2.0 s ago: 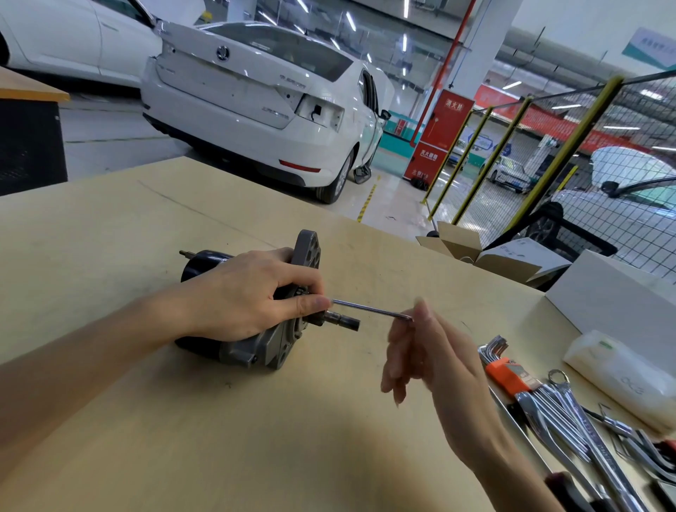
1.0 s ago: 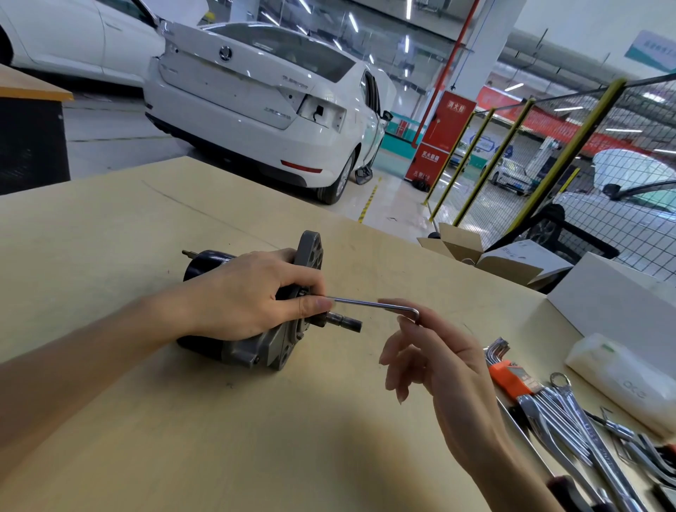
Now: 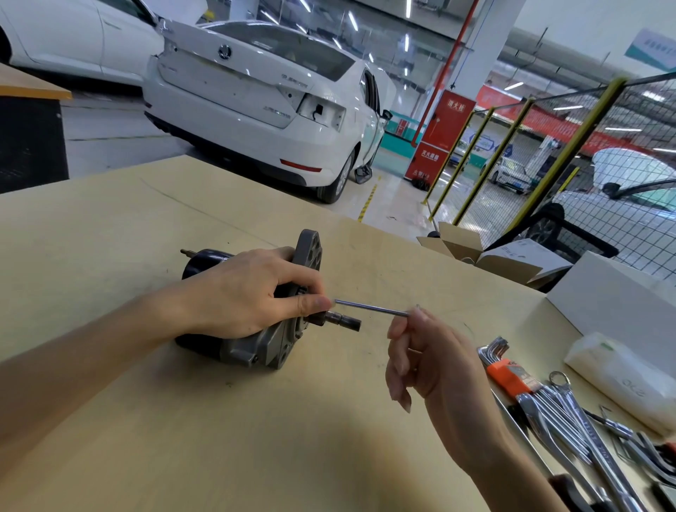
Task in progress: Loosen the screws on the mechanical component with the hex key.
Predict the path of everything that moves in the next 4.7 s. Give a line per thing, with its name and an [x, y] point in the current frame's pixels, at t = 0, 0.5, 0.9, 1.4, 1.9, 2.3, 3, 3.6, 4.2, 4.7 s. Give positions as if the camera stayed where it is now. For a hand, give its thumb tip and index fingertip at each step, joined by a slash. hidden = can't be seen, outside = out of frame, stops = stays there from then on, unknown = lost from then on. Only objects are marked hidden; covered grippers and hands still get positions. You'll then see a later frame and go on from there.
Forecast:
right hand: [400, 309]/[388, 345] [402, 317]/[397, 354] [418, 303]/[383, 344] [402, 307]/[388, 367] [405, 340]/[370, 342] [403, 337]/[367, 340] [411, 308]/[403, 354] [408, 320]/[394, 351] [407, 312]/[406, 369] [409, 339]/[370, 337]

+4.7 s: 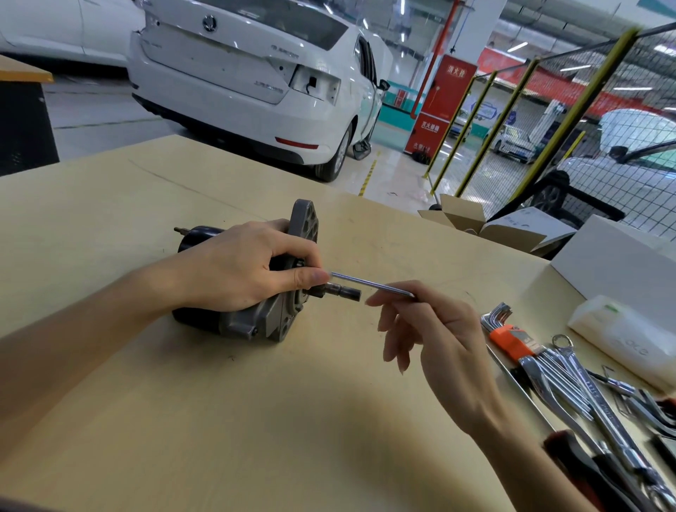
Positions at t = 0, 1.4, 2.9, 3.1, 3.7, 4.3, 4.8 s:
right hand: [409, 305]/[369, 304] [427, 269]/[380, 313] [400, 292]/[375, 308] [415, 275]/[399, 316] [409, 274]/[378, 300] [404, 304]/[398, 328] [401, 323]/[377, 329]

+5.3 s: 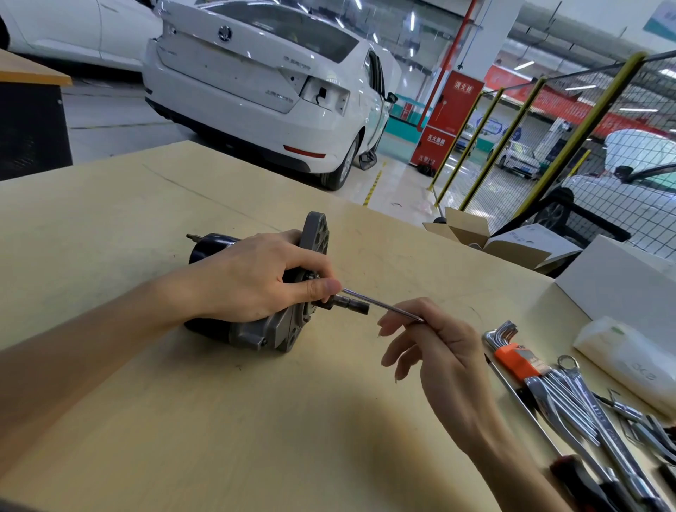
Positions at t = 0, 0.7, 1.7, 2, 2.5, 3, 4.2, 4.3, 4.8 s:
right hand: [413, 324]/[382, 330] [423, 288]/[412, 346] [411, 317]/[406, 347] [416, 325]/[382, 334] [409, 302]/[382, 305] [417, 312]/[397, 345] [424, 288]/[396, 347] [430, 285]/[400, 342] [408, 295]/[388, 328]

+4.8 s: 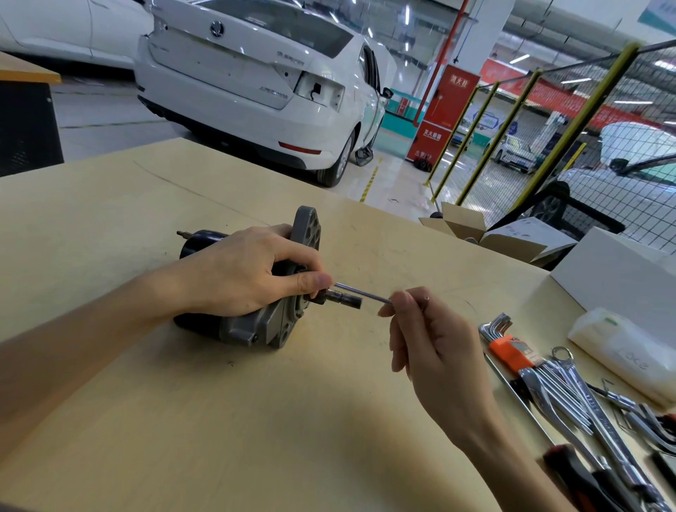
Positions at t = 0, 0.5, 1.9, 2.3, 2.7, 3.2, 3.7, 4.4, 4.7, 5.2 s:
right hand: [399, 288]/[380, 321] [402, 312]/[383, 331] [402, 296]/[379, 306] [411, 294]/[374, 318] [413, 309]/[391, 321] [409, 310]/[373, 316] [414, 287]/[386, 319] [405, 287]/[376, 284] [419, 277]/[392, 330] [412, 314]/[379, 314]

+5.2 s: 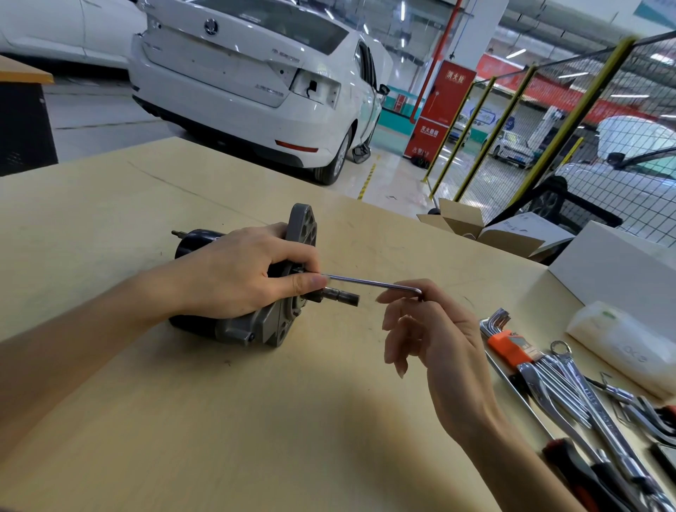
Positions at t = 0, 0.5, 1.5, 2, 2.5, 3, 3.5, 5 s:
right hand: [410, 311]/[376, 311] [410, 307]/[376, 308] [409, 287]/[384, 288] [414, 279]/[399, 334] [412, 306]/[382, 300] [410, 297]/[386, 266] [410, 275]/[390, 339] [403, 289]/[379, 337]

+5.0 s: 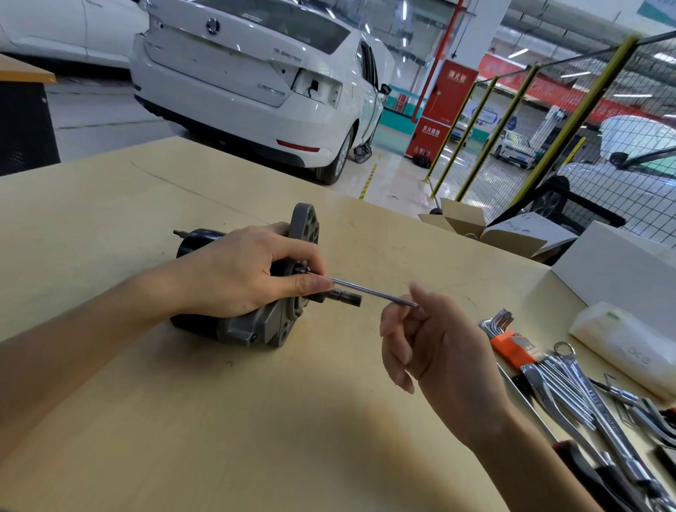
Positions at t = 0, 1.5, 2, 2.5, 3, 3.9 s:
silver L-shaped hex key: [376, 293] [381, 279] [383, 287] [377, 285] [380, 284] [380, 291]
right hand: [407, 289]/[382, 338] [410, 313]/[380, 314] [417, 279]/[375, 320] [415, 293]/[386, 321] [405, 299]/[372, 298] [419, 285]/[391, 329]

